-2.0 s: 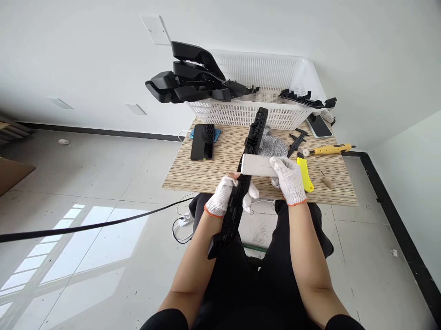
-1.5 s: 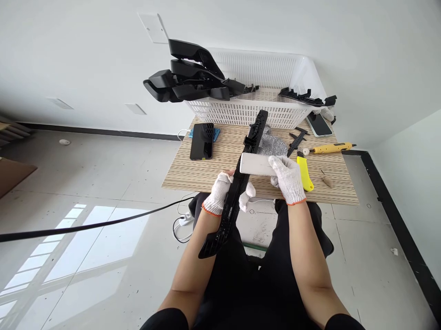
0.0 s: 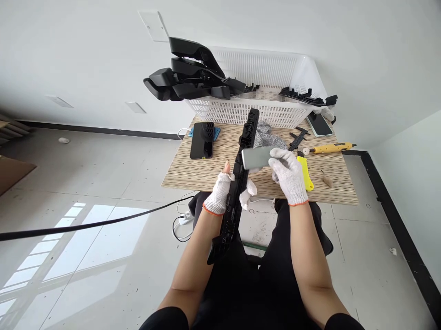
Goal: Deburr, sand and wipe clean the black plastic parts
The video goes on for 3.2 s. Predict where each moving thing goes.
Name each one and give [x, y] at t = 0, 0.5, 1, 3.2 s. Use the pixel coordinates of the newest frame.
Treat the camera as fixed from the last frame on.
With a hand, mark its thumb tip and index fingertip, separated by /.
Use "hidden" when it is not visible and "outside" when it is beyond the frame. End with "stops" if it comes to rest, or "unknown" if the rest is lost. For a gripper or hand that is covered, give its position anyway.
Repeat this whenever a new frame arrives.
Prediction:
white and grey sanding block: [260, 157] [269, 144] [269, 147] [266, 160]
right hand: [270, 159]/[271, 155] [276, 150]/[279, 144] [278, 152]/[280, 147] [263, 173]/[260, 169]

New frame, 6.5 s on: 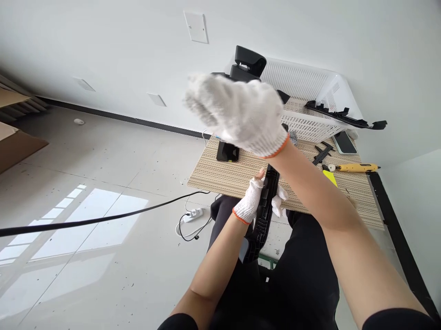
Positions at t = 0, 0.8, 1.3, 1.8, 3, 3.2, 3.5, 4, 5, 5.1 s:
long black plastic part: [266, 200] [269, 186] [269, 188] [268, 189] [271, 193] [270, 190] [266, 188] [266, 187] [273, 196] [272, 198]
white and grey sanding block: hidden [291, 160] [298, 164] [304, 163] [298, 165] [290, 170] [316, 156] [289, 169] [296, 162] [295, 162]
left hand: [263, 167]/[289, 182] [265, 167]/[288, 174] [265, 169]/[287, 174] [263, 168]/[288, 174] [254, 164]/[292, 188] [249, 162]/[278, 195] [249, 162]/[282, 176] [247, 164]/[273, 185] [264, 167]/[295, 181] [260, 171]/[289, 182]
right hand: [188, 95]/[209, 85] [291, 147]/[292, 151] [292, 165]/[297, 158] [303, 170]/[305, 158] [296, 164]/[298, 166] [296, 166]/[298, 170] [320, 167]/[316, 165] [304, 171]/[298, 166] [304, 167]/[302, 160] [302, 166]/[300, 159]

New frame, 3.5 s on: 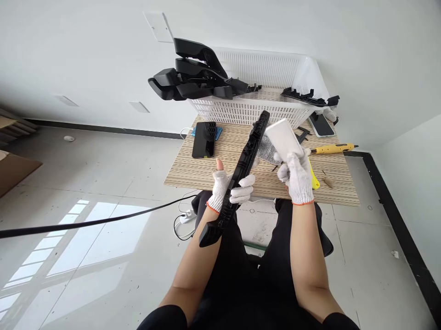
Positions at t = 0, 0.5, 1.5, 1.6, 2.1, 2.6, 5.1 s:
long black plastic part: [238, 178] [238, 178] [243, 185] [245, 187] [243, 192] [242, 193] hidden
white and grey sanding block: [285, 141] [259, 157] [267, 150] [268, 150] [263, 155] [262, 184] [286, 175]
left hand: [219, 155]/[251, 165] [218, 157]/[242, 174] [231, 157]/[264, 168] [230, 163]/[262, 170] [213, 192]/[248, 183] [229, 186]/[244, 190] unknown
right hand: [287, 151]/[287, 150] [272, 157]/[268, 153] [274, 153]/[274, 147] [273, 153]/[272, 146] [268, 157]/[266, 151] [277, 180]/[272, 176] [233, 207]/[235, 203]

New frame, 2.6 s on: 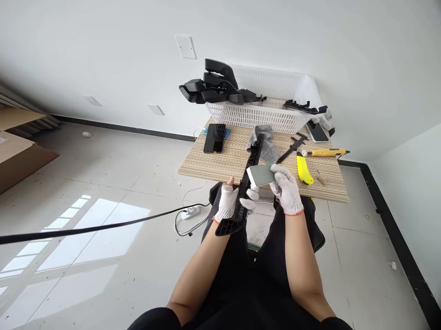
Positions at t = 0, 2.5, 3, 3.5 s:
white and grey sanding block: [263, 175] [284, 168] stops
right hand: [275, 172]/[271, 169] [237, 192]/[239, 191] [233, 190]/[233, 182] [253, 190]/[251, 186]

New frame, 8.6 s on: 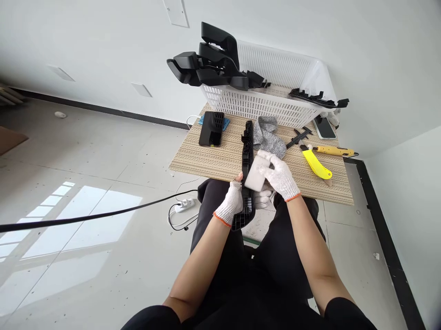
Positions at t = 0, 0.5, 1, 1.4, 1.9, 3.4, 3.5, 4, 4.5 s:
white and grey sanding block: [258, 171] [259, 168] [257, 172] [263, 177] [258, 182] [258, 183] [258, 187] [260, 176] [260, 174]
right hand: [258, 170]/[254, 154] [258, 164]/[255, 152] [257, 164]/[253, 152] [260, 166]/[257, 158] [257, 170]/[255, 163] [257, 173]/[256, 166] [256, 175]/[255, 168] [263, 171]/[262, 160] [263, 172]/[262, 160]

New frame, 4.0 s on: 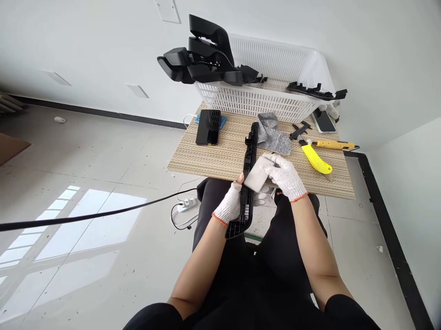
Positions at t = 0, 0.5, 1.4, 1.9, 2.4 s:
white and grey sanding block: [259, 173] [259, 171] [279, 170] [260, 184] [260, 174]
right hand: [261, 167]/[261, 157] [261, 168]/[261, 157] [293, 167]/[290, 166] [266, 171]/[260, 170] [264, 165]/[258, 164]

